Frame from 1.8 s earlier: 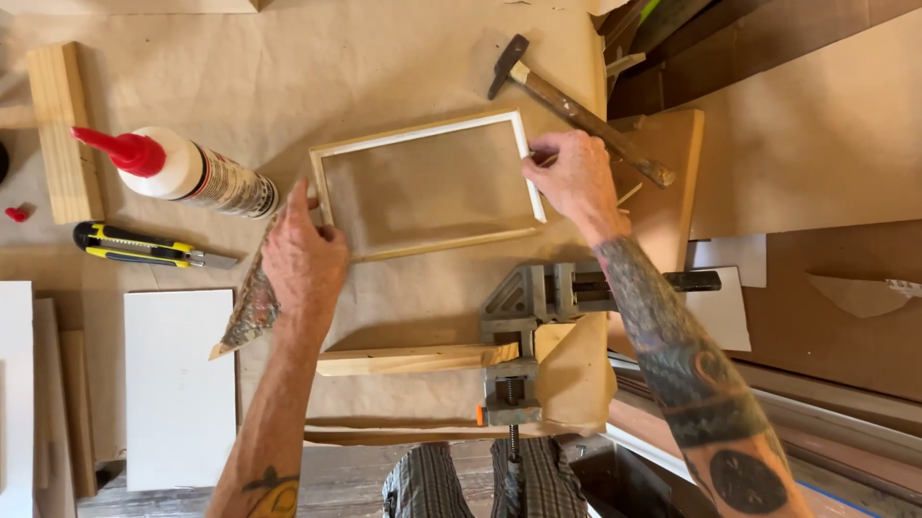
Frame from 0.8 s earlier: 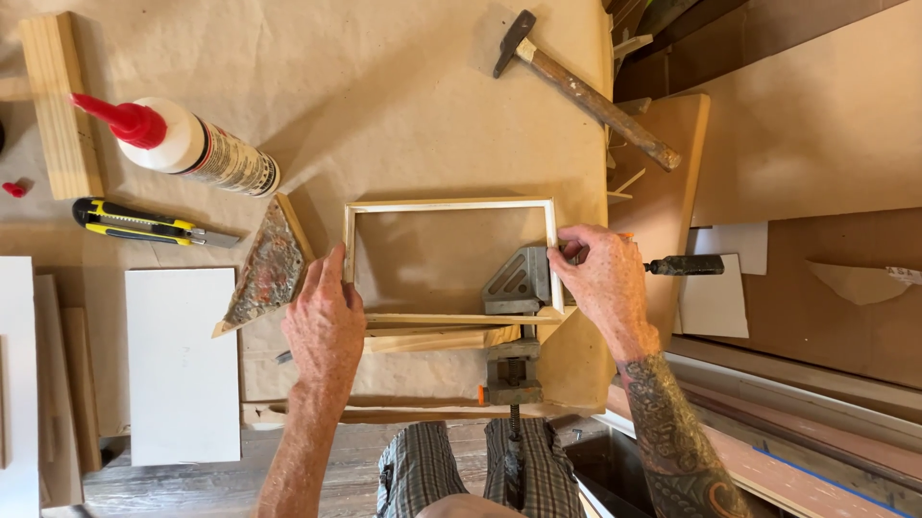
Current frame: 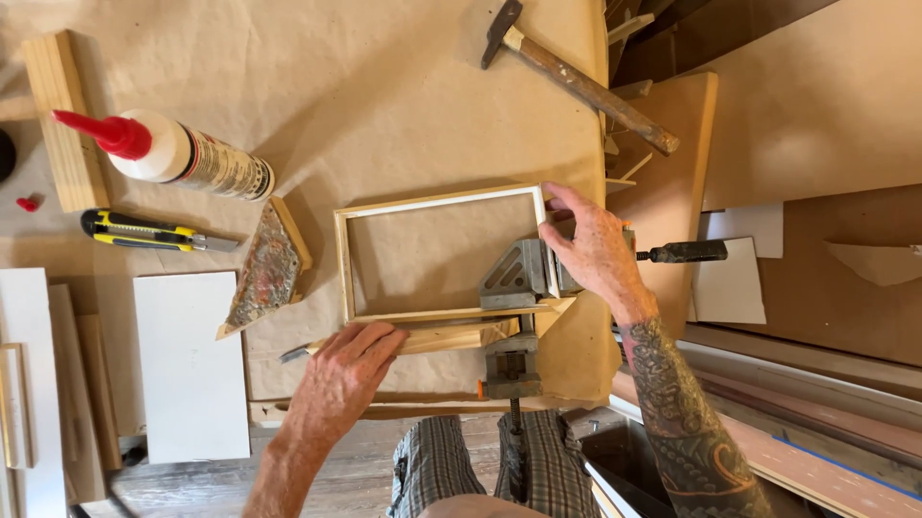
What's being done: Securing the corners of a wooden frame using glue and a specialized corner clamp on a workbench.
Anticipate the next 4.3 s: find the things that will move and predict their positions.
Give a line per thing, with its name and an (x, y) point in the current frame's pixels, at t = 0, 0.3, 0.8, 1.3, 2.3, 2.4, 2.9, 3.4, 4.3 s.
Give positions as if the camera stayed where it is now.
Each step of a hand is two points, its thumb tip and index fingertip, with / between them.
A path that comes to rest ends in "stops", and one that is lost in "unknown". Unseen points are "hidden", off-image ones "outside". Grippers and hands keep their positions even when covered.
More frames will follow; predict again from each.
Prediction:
paint-stained triangular block: (268, 268) (268, 268) (274, 256) (301, 237) (508, 267) (508, 268) (514, 268) (514, 267) (494, 288)
left hand: (392, 353)/(402, 335) (402, 348)/(417, 319) (266, 284)/(246, 264) (286, 268)/(280, 234) (503, 279)/(498, 243) (503, 281)/(498, 243) (509, 280)/(509, 233) (503, 275)/(504, 230) (410, 335)/(426, 315)
right hand: (541, 228)/(544, 186) (543, 235)/(545, 190) (549, 225)/(552, 190) (540, 227)/(546, 189) (559, 222)/(547, 185) (559, 222)/(547, 186) (550, 206)/(540, 179) (555, 210)/(544, 186) (512, 321)/(476, 277)

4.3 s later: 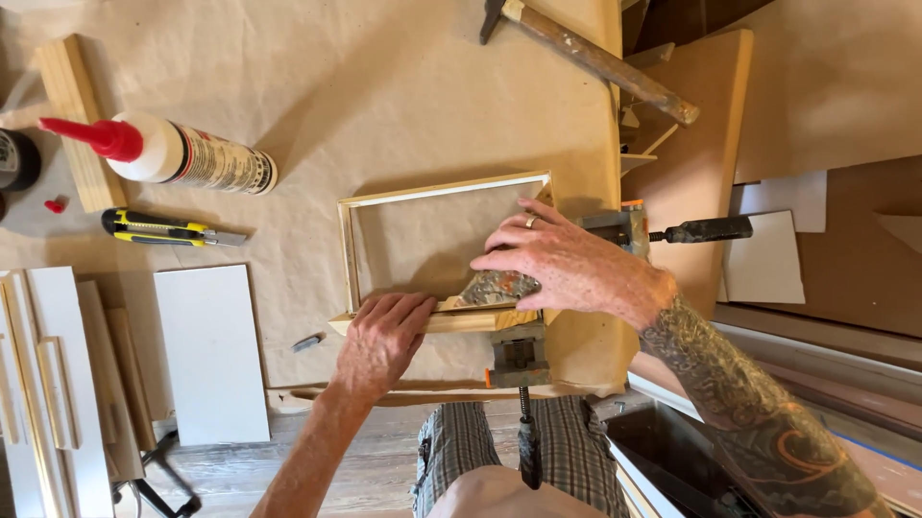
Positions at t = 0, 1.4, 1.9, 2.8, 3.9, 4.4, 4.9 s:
thin rectangular wooden frame: (447, 245) (447, 245) (447, 245) (444, 240) (458, 229) stops
paint-stained triangular block: (501, 276) (519, 257) (519, 257) (519, 257) (527, 245) stops
mitered pine wood strip: (439, 321) (475, 319) (503, 313) (477, 319) (492, 311) stops
black clamp screw handle: (529, 453) (529, 453) (529, 453) (529, 453) (527, 455) (516, 452) (507, 461)
left hand: (419, 325)/(434, 304) (435, 332)/(465, 323) (495, 330)/(505, 297) (422, 307)/(450, 284) (503, 316)/(534, 300) stops
right hand: (518, 311)/(480, 267) (576, 329)/(581, 314) (555, 320)/(571, 314) (552, 315)/(543, 275) (526, 460)/(522, 452) (531, 449)/(494, 443) (521, 455)/(493, 459)

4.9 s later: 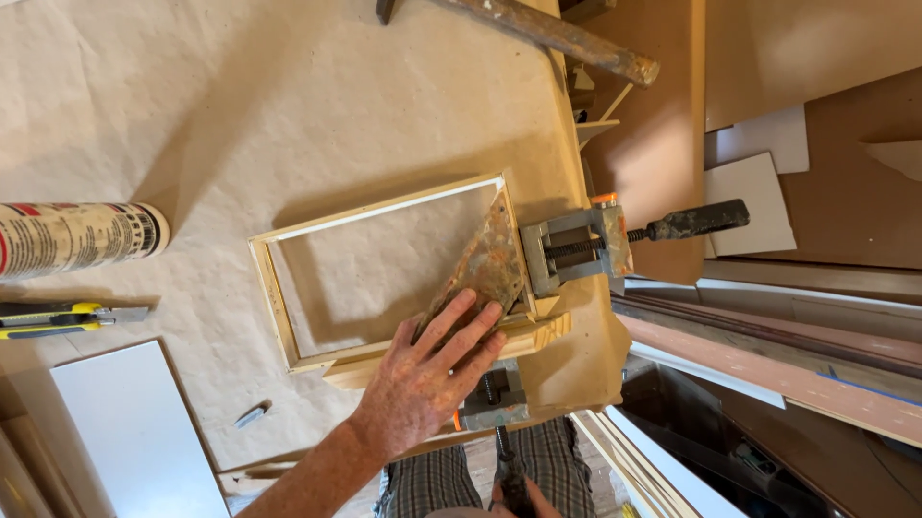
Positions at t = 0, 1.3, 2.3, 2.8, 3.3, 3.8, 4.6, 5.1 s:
paint-stained triangular block: (487, 266) (485, 268) (466, 286) (472, 280) (472, 280) (472, 280) (472, 280) (491, 256)
mitered pine wood strip: (452, 350) (451, 354) (431, 357) (453, 352) (451, 351) stops
left hand: (475, 353)/(502, 336) (480, 356)/(499, 342) (381, 345)/(415, 332) (383, 345)/(418, 330) (379, 344)/(412, 330) (377, 345)/(414, 331) (450, 341)/(453, 288) (542, 355)/(514, 293)
right hand: (528, 472)/(498, 483) (530, 468)/(491, 475) (500, 352)/(492, 305) (531, 460)/(501, 462) (510, 466)/(496, 467) (511, 475)/(514, 458) (508, 468)/(490, 460) (641, 359)/(637, 346)

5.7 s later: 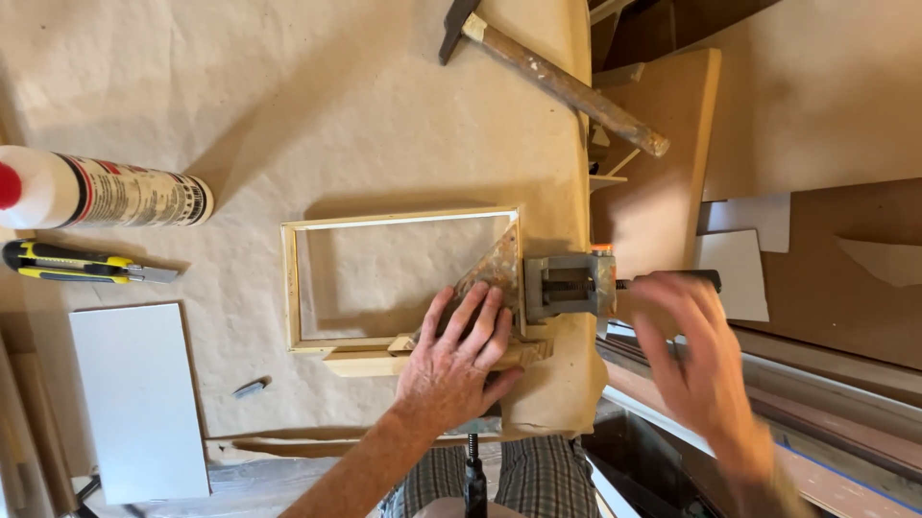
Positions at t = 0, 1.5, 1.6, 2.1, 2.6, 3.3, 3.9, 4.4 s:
black clamp screw handle: (684, 282) (684, 282) (684, 282) (684, 282) (684, 282) (667, 280) (663, 284) (672, 282)
left hand: (524, 371)/(509, 310) (520, 369)/(515, 313) (520, 366)/(515, 313) (523, 365)/(516, 315) (517, 366)/(520, 314) (522, 369)/(510, 333) stops

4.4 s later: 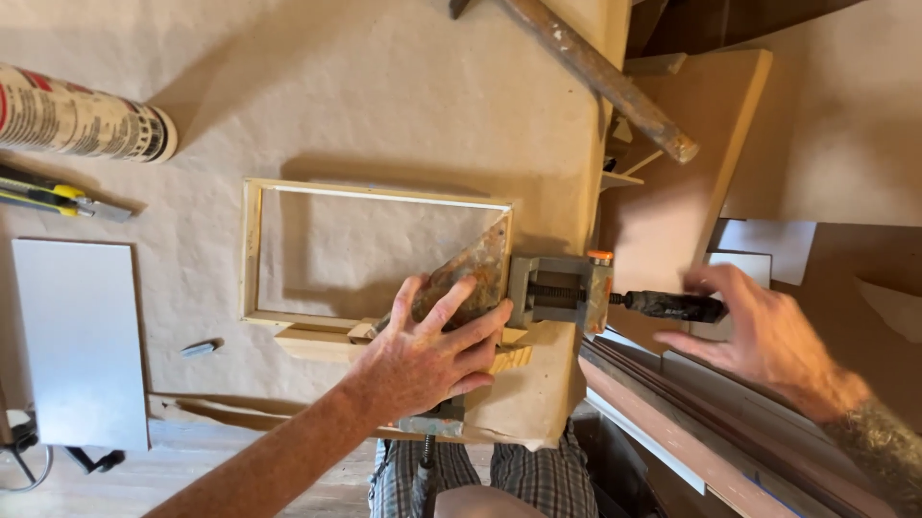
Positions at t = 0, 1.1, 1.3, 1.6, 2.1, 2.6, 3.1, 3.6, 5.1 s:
paint-stained triangular block: (473, 278) (470, 280) (469, 278) (474, 279) (471, 278) (473, 281) (471, 278) (477, 267) (459, 296)
black clamp screw handle: (674, 305) (666, 300) (666, 298) (666, 304) (654, 301) (656, 298) (653, 293) (677, 291) (677, 291)
left hand: (491, 381)/(489, 336) (494, 382)/(484, 339) (492, 381)/(480, 343) (494, 379)/(478, 346) (494, 381)/(479, 344) (500, 371)/(487, 336) (502, 374)/(486, 334) (490, 377)/(497, 322) (340, 341)/(365, 331)
right hand: (679, 318)/(678, 280) (674, 324)/(681, 288) (681, 282)/(665, 301) (663, 328)/(671, 288) (653, 313)/(655, 286) (639, 303)/(654, 308) (622, 299)/(645, 300) (474, 506)/(446, 506) (440, 391)/(478, 367)

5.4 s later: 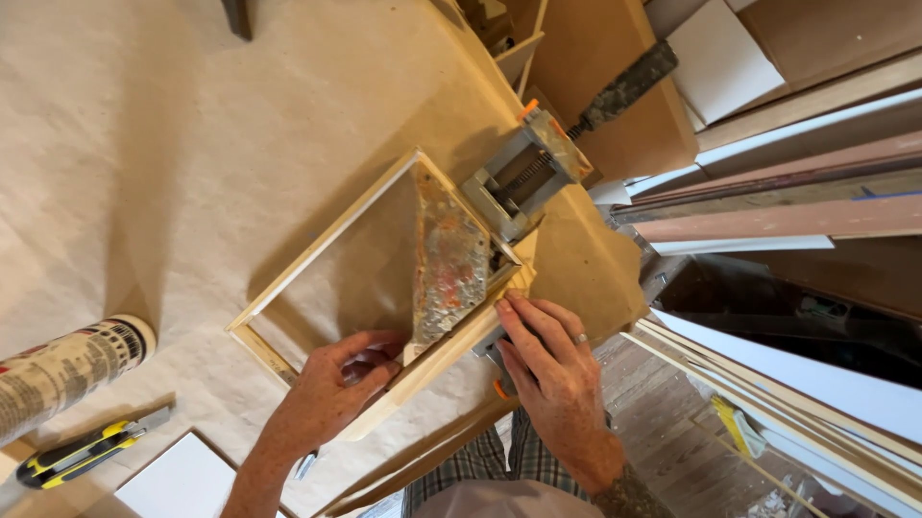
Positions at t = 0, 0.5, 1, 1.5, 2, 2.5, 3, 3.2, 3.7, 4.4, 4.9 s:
thin rectangular wooden frame: (377, 281) (378, 286) (375, 282) (405, 275) stops
paint-stained triangular block: (447, 256) (447, 256) (447, 256) (447, 256) (450, 232) (446, 232) stops
mitered pine wood strip: (438, 355) (435, 359) (433, 355) (485, 326) (468, 336) (457, 351) stops
black clamp screw handle: hidden hidden hidden hidden hidden hidden hidden (608, 419) (625, 409) (625, 409) hidden
left hand: (396, 368)/(407, 341) (399, 367)/(407, 342) (393, 365)/(401, 340) (467, 330)/(482, 301) (514, 303)/(534, 258) (499, 317)/(532, 265) (501, 316)/(524, 265) (497, 316)/(524, 263) (506, 314)/(532, 261) (509, 312)/(533, 259) (502, 316)/(532, 265)
right hand: (502, 340)/(500, 307) (503, 335)/(500, 307) (516, 333)/(507, 307) (528, 330)/(517, 303) (526, 330)/(521, 310) (520, 331)/(520, 305) (567, 383)/(579, 352) (581, 422)/(585, 383) (539, 268)/(549, 269) (567, 291)/(566, 284) (562, 357)/(568, 339)

